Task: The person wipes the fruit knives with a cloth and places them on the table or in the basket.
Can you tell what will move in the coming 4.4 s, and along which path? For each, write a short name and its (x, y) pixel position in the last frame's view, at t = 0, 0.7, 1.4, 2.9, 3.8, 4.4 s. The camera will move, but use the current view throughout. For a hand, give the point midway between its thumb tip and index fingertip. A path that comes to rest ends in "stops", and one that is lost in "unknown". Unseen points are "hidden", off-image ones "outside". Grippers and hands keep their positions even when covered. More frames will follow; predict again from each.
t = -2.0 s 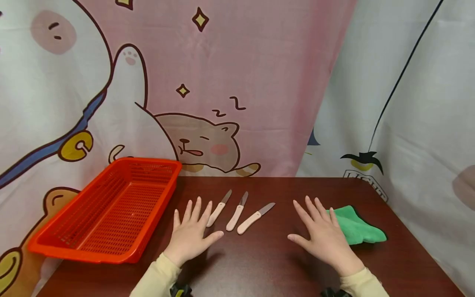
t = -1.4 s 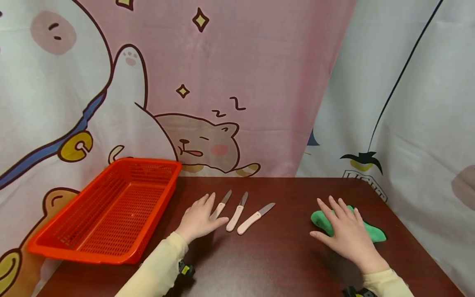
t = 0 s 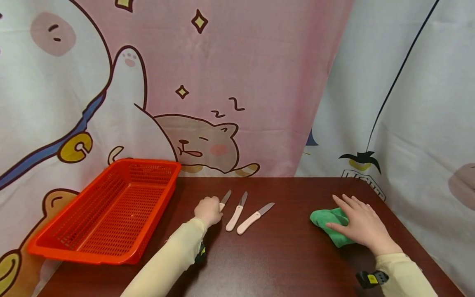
green cloth: (335, 225) (335, 225) (335, 225) (329, 229) (298, 217) (260, 197)
left hand: (224, 213) (224, 214) (224, 209) (232, 207) (234, 207) (236, 205)
right hand: (335, 212) (336, 212) (334, 213) (333, 225) (304, 209) (268, 193)

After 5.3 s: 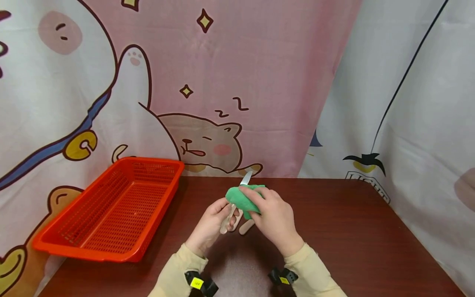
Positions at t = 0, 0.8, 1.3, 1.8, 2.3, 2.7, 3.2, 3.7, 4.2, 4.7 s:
green cloth: (245, 200) (250, 195) (260, 184) (264, 181) (271, 182) (260, 192) (250, 200) (249, 201) (249, 199) (253, 192)
right hand: (250, 200) (254, 193) (265, 182) (270, 180) (276, 180) (267, 190) (256, 199) (255, 200) (254, 198) (260, 191)

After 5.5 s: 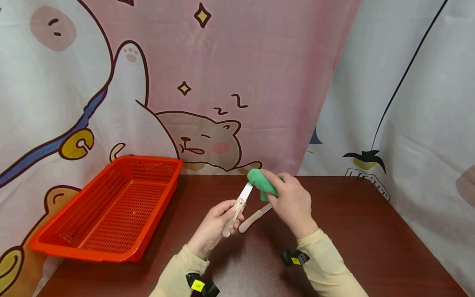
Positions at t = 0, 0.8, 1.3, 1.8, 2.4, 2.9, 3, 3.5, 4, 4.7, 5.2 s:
fruit knife with pale handle: (240, 204) (236, 199) (233, 203) (235, 206) (237, 201) (238, 203) (239, 203) (239, 205) (239, 204) (230, 198) (226, 194)
green cloth: (263, 183) (256, 192) (247, 199) (247, 200) (251, 194) (258, 187) (259, 186) (263, 184) (276, 184) (278, 188) (280, 187)
left hand: (246, 209) (243, 205) (242, 204) (243, 207) (244, 207) (245, 208) (245, 208) (245, 209) (246, 210) (238, 203) (232, 196)
right hand: (269, 182) (262, 192) (255, 199) (253, 199) (257, 193) (263, 186) (264, 186) (268, 183) (280, 179) (281, 183) (283, 182)

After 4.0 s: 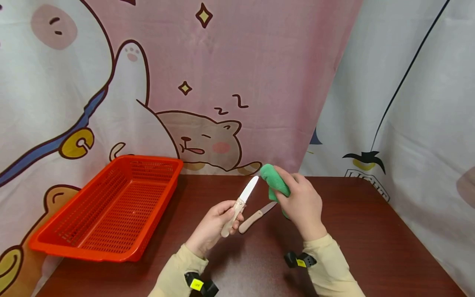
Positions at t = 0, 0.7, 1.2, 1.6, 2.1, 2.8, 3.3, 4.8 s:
fruit knife with pale handle: (240, 205) (231, 198) (227, 194) (229, 191) (238, 188) (239, 192) stops
green cloth: (276, 184) (279, 188) (280, 187) (282, 186) (278, 187) (254, 197) (260, 194) (287, 186)
left hand: (246, 210) (239, 203) (232, 196) (231, 192) (237, 190) (244, 195) stops
right hand: (280, 180) (282, 183) (284, 182) (285, 181) (281, 183) (260, 196) (265, 192) (292, 180)

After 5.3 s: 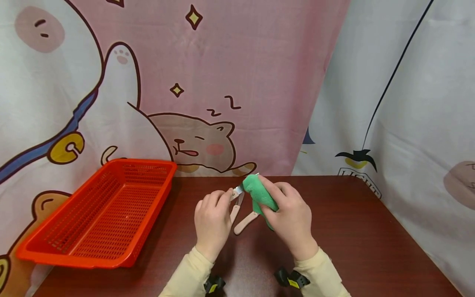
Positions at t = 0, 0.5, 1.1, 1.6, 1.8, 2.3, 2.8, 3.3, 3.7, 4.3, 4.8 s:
green cloth: (260, 194) (249, 199) (253, 197) (267, 190) (269, 189) (282, 186) (275, 188) (254, 196) (247, 200) (252, 198) (263, 192)
right hand: (266, 190) (255, 198) (259, 195) (271, 187) (274, 185) (287, 180) (280, 183) (260, 195) (253, 199) (257, 197) (269, 189)

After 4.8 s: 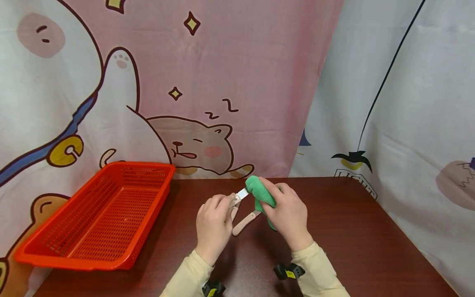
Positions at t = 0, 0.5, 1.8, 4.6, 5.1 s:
fruit knife with pale handle: (235, 200) (236, 201) (197, 165) hidden hidden
green cloth: (260, 193) (271, 190) (281, 187) stops
left hand: (239, 201) (240, 203) (198, 170) unknown
right hand: (266, 191) (275, 186) (285, 182) stops

